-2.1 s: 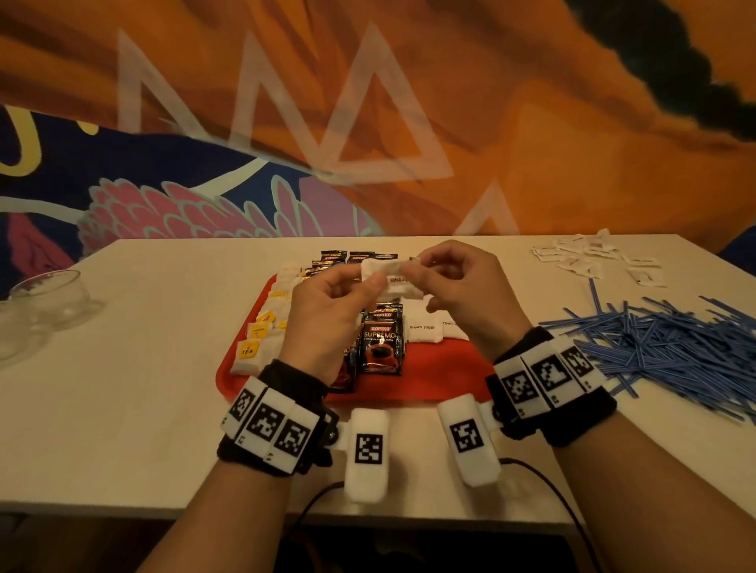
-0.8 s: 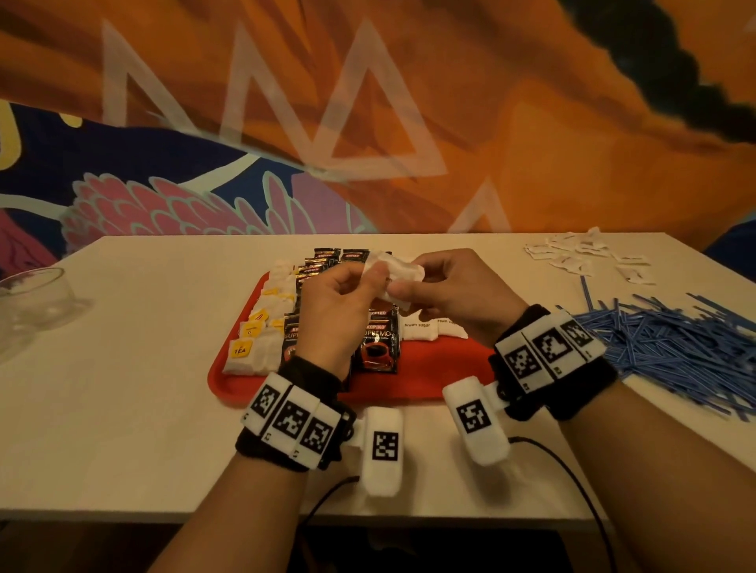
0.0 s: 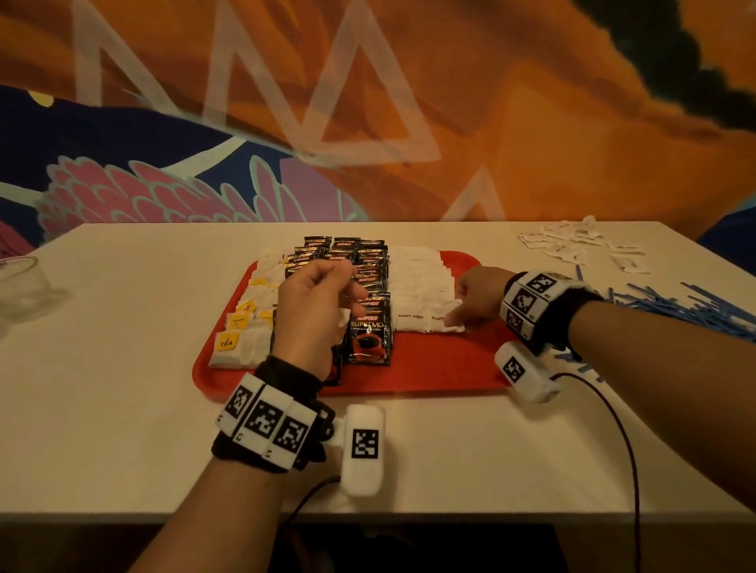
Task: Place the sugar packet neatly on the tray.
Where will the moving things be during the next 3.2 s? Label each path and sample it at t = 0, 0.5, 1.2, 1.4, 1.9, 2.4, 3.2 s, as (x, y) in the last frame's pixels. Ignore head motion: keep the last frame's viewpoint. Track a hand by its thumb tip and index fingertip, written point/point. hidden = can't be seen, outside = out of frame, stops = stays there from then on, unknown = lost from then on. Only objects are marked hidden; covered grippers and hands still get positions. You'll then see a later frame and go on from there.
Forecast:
white brown-sugar packet: (343, 318) (342, 316) (351, 307) (362, 277) (362, 249) (369, 258) (418, 312)
left hand: (345, 262)/(353, 266) (336, 264)/(349, 270) (334, 233)/(359, 249) (357, 267)/(365, 276) (344, 247)/(349, 249) (355, 257)/(331, 240) (321, 260)/(316, 259)
right hand: (441, 324)/(459, 310) (440, 327)/(430, 317) (348, 291)/(358, 293) (360, 264)/(369, 268) (364, 260)/(380, 252) (384, 230)/(381, 244) (420, 311)/(426, 311)

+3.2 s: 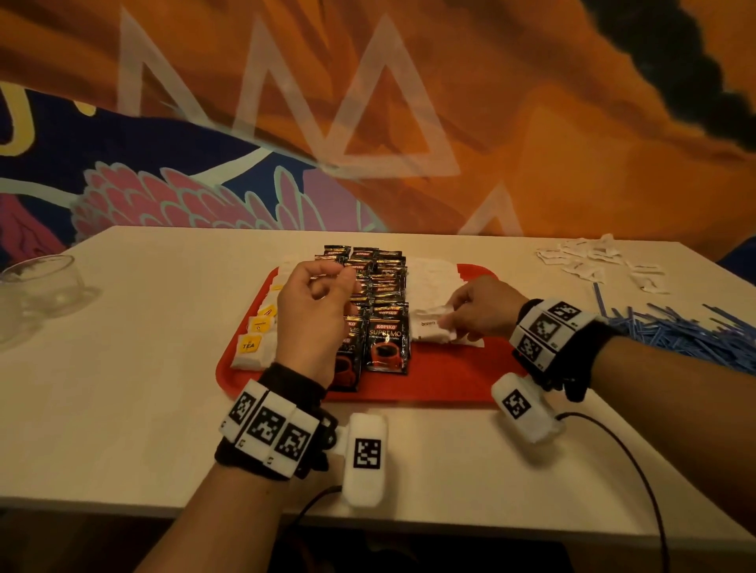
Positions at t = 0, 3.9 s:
white brown-sugar packet: (432, 324) (426, 353)

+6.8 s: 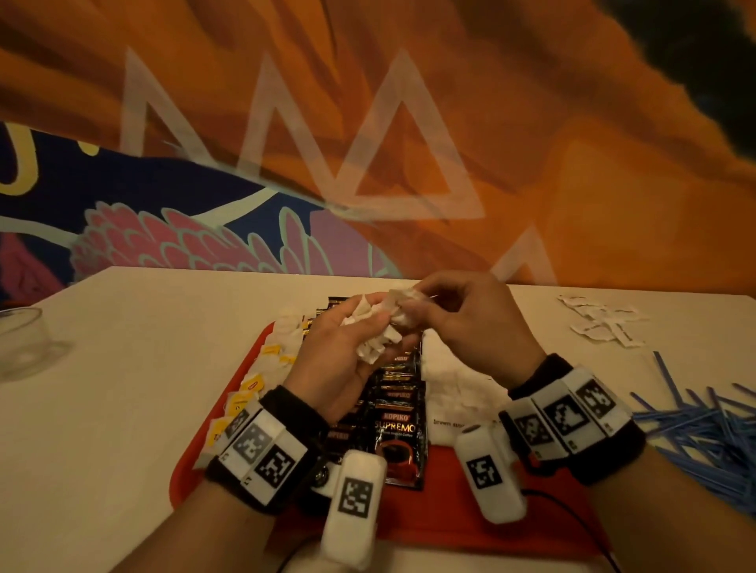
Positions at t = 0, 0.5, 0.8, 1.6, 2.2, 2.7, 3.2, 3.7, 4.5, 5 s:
bunch of white sugar packets: (372, 331) (351, 319) (351, 313) (368, 322) (370, 327) (392, 353) (383, 345) (351, 329) (356, 328) (338, 322)
white brown-sugar packet: (405, 306) (411, 303) (407, 296) (495, 418) (496, 439) (497, 445) stops
white brown-sugar packet: hidden hidden hidden hidden hidden hidden (399, 315) (395, 298) (403, 313) (413, 326)
left hand: (387, 314)/(400, 298) (396, 308)/(393, 305) (386, 304)/(388, 306) (394, 300)/(401, 320) (393, 302)/(398, 323) (397, 307)/(408, 318) (399, 301)/(407, 313) (390, 305)/(394, 305) (402, 315)/(399, 305) (373, 294)/(380, 302)
right hand: (400, 301)/(402, 302) (416, 283)/(424, 282) (409, 299)/(415, 289) (502, 412)/(505, 403) (499, 430)/(516, 405) (447, 392)/(448, 369) (404, 314)/(412, 317) (399, 316)/(415, 295) (409, 296)/(402, 308) (418, 322)/(421, 321)

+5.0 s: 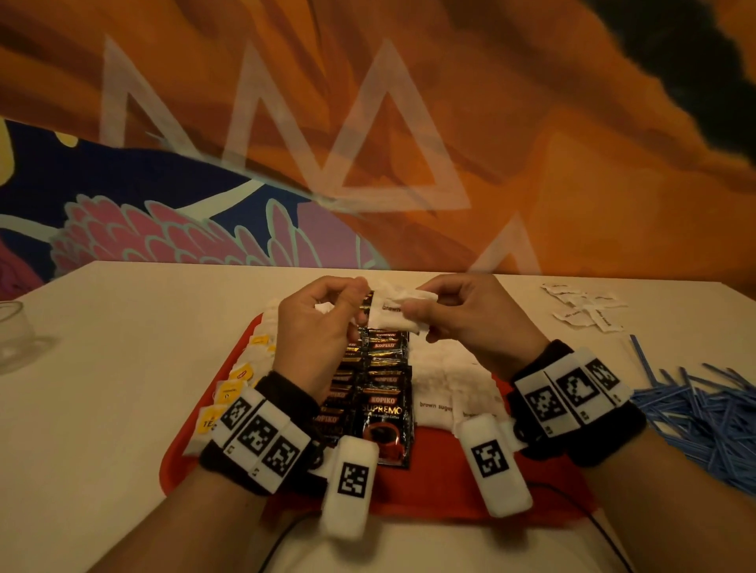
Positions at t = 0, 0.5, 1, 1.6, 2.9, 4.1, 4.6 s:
bunch of white sugar packets: (325, 308) hidden hidden (361, 335) (347, 316) hidden hidden
white brown-sugar packet: (398, 310) (445, 402) (435, 425) stops
left hand: (359, 280)/(366, 288) (353, 278)/(359, 288) (354, 278)/(359, 287) (359, 269)/(383, 300) (388, 302)/(394, 304) (372, 288)/(380, 293) (379, 284)/(382, 299)
right hand: (403, 307)/(406, 306) (443, 404)/(450, 396) (428, 414)/(446, 385) (402, 351)/(408, 342) (387, 318)/(387, 298) (400, 296)/(401, 285) (412, 336)/(424, 341)

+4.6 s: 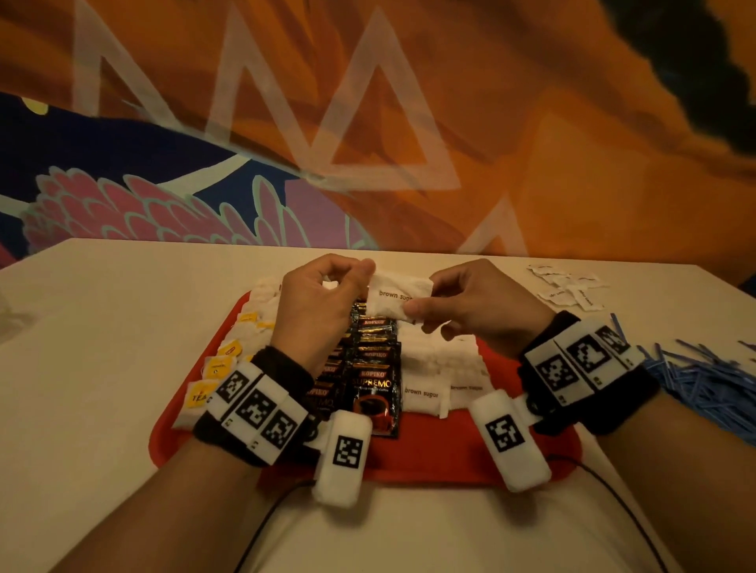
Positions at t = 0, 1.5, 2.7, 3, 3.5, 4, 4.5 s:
white brown-sugar packet: (398, 297) (471, 407) stops
white brown-sugar packet: hidden hidden (375, 278) (387, 282) (382, 282) (395, 314) (433, 395)
left hand: (369, 258)/(373, 273) (342, 242)/(375, 276) (360, 260)/(369, 275) (381, 259)/(384, 261) (360, 258)/(367, 258) (356, 259)/(362, 270) (351, 260)/(354, 269)
right hand: (402, 310)/(414, 315) (424, 356)/(434, 343) (378, 297)/(383, 276) (391, 259)/(387, 269) (376, 294)/(381, 284) (399, 322)/(406, 326) (431, 395)/(441, 387)

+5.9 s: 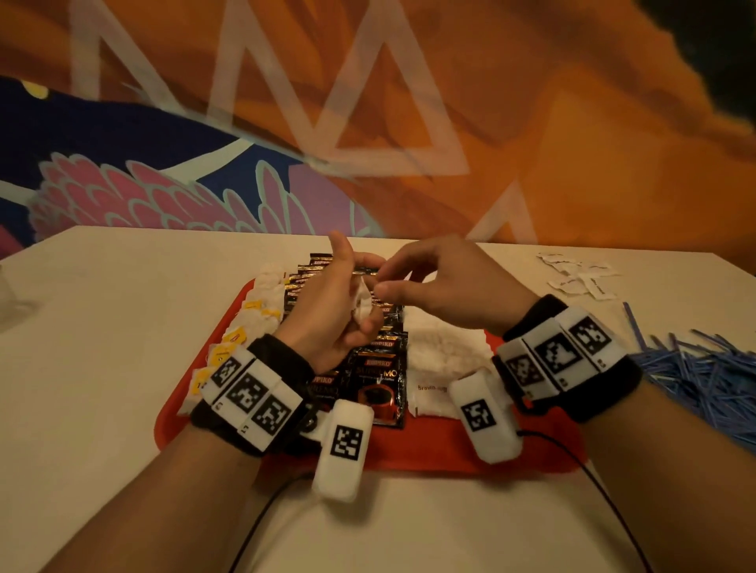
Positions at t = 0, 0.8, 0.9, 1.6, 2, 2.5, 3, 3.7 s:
white brown-sugar packet: (363, 301) (392, 269) (387, 268) (404, 272) (398, 271) (397, 268) (467, 367) (481, 400)
left hand: (336, 229)/(388, 264) (366, 253)/(369, 257) (364, 250)/(366, 255) (382, 263)/(386, 257) (376, 255)/(383, 250) (397, 269)/(395, 256) (379, 259)/(383, 263) (378, 257)/(380, 261)
right hand: (370, 290)/(373, 285) (418, 280)/(405, 253) (417, 272)/(408, 248) (403, 248)/(403, 244) (396, 263)/(403, 256) (401, 277)/(412, 274) (474, 367)/(477, 357) (482, 403)/(500, 370)

